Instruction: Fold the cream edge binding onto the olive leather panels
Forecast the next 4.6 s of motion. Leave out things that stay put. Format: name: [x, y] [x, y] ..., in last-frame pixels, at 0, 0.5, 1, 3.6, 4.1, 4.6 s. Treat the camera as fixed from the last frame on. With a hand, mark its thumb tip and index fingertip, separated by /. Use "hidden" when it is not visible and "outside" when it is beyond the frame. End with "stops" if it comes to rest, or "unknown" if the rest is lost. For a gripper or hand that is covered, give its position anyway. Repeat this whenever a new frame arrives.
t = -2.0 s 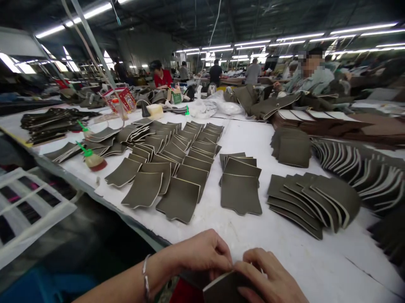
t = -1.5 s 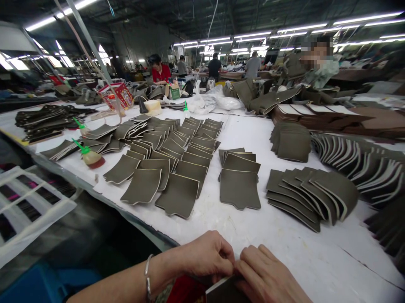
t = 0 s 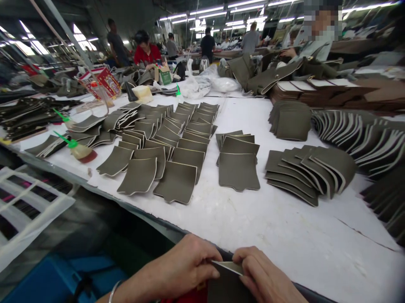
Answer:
olive leather panel: [227, 284] [231, 287] [239, 295] [338, 152] [315, 161] [326, 172]
stack of olive leather panels: [309, 173] [309, 173] [309, 173] [315, 173] [306, 176] [322, 176]
left hand: [217, 279]/[222, 284] [216, 274]/[226, 285] [234, 278]/[237, 290] [295, 147]/[282, 151] [299, 144]/[285, 153] [322, 140]/[299, 150]

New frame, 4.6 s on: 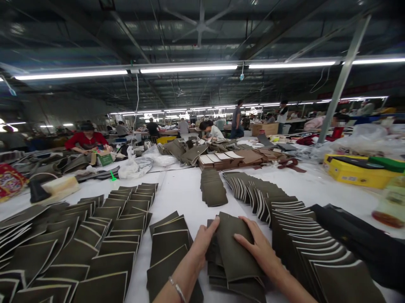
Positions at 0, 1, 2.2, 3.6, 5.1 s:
olive leather panel: [237, 247] [247, 270] hidden hidden hidden
stack of olive leather panels: [233, 259] [237, 263] [242, 278] hidden hidden
olive leather panel: [165, 273] [165, 273] [165, 273] [174, 283] outside
left hand: [220, 219]/[217, 226] [231, 257]/[217, 223] [236, 298]/[224, 258] [151, 270]/[154, 250] outside
right hand: [237, 233]/[239, 218] [233, 234]/[234, 210] outside/[254, 244] [200, 230]/[199, 226] [255, 240]/[261, 249]

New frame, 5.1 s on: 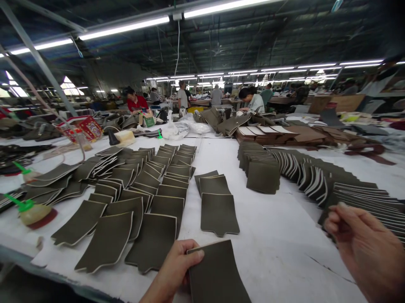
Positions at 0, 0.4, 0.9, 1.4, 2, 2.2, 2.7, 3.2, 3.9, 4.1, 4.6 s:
olive leather panel: [216, 276] outside outside outside outside outside outside outside outside outside outside
left hand: [207, 250]/[198, 262] [223, 285]/[216, 298] [223, 301]/outside outside [223, 302]/outside [213, 278]/[214, 285] outside outside outside outside outside
right hand: [326, 204]/[329, 213] [233, 291]/[244, 302] outside outside outside outside outside outside outside outside outside

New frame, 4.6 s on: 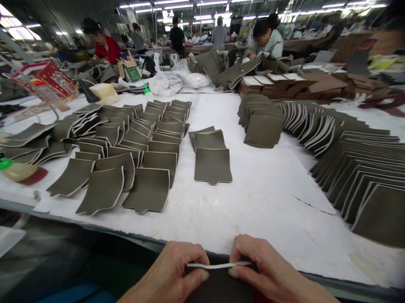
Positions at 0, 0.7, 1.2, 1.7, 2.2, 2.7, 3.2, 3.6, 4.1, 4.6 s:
olive leather panel: [220, 285] [224, 287] [222, 289] [222, 288] [224, 288] [219, 271] [253, 225] [273, 197] stops
olive leather panel: [213, 166] [213, 166] [213, 166] [213, 166] [213, 166] [213, 166] [213, 166] [216, 178] [214, 245] [213, 258]
left hand: [203, 274]/[205, 282] [213, 268]/[217, 280] [215, 270]/[224, 279] [216, 263]/[219, 278] [210, 268]/[216, 274] [209, 228]/[208, 242] [205, 167]/[194, 152] [207, 169]/[208, 168] [208, 227]/[207, 234] [212, 242]/[210, 245]
right hand: [234, 268]/[236, 273] [238, 264]/[243, 279] [227, 265]/[230, 278] [226, 263]/[226, 273] [227, 263]/[229, 275] [230, 253]/[235, 265] unknown

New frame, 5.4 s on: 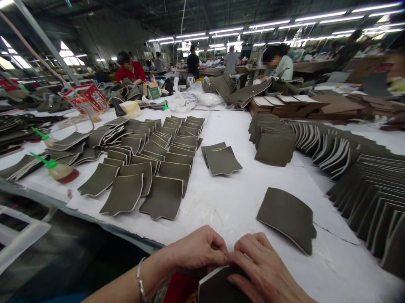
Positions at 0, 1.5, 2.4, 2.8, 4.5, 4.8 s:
olive leather panel: [221, 286] [222, 302] outside outside hidden hidden
olive leather panel: [223, 161] [223, 161] [223, 161] [223, 161] [223, 161] [233, 169]
left hand: [228, 263]/[225, 267] [212, 286]/[217, 296] [223, 291]/outside [219, 291]/[223, 300] [226, 176]/[225, 159] [218, 182]/[226, 177]
right hand: [234, 269]/[230, 267] [234, 276]/[230, 288] [235, 295]/[232, 300] [245, 291]/outside unknown

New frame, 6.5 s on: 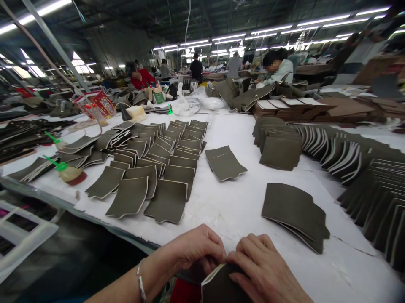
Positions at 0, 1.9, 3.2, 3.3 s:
olive leather panel: [223, 286] outside outside outside
left hand: [227, 262]/[223, 263] [227, 276]/[217, 290] [222, 299]/outside [223, 301]/outside
right hand: [234, 267]/[231, 267] outside [241, 293]/outside [241, 298]/outside

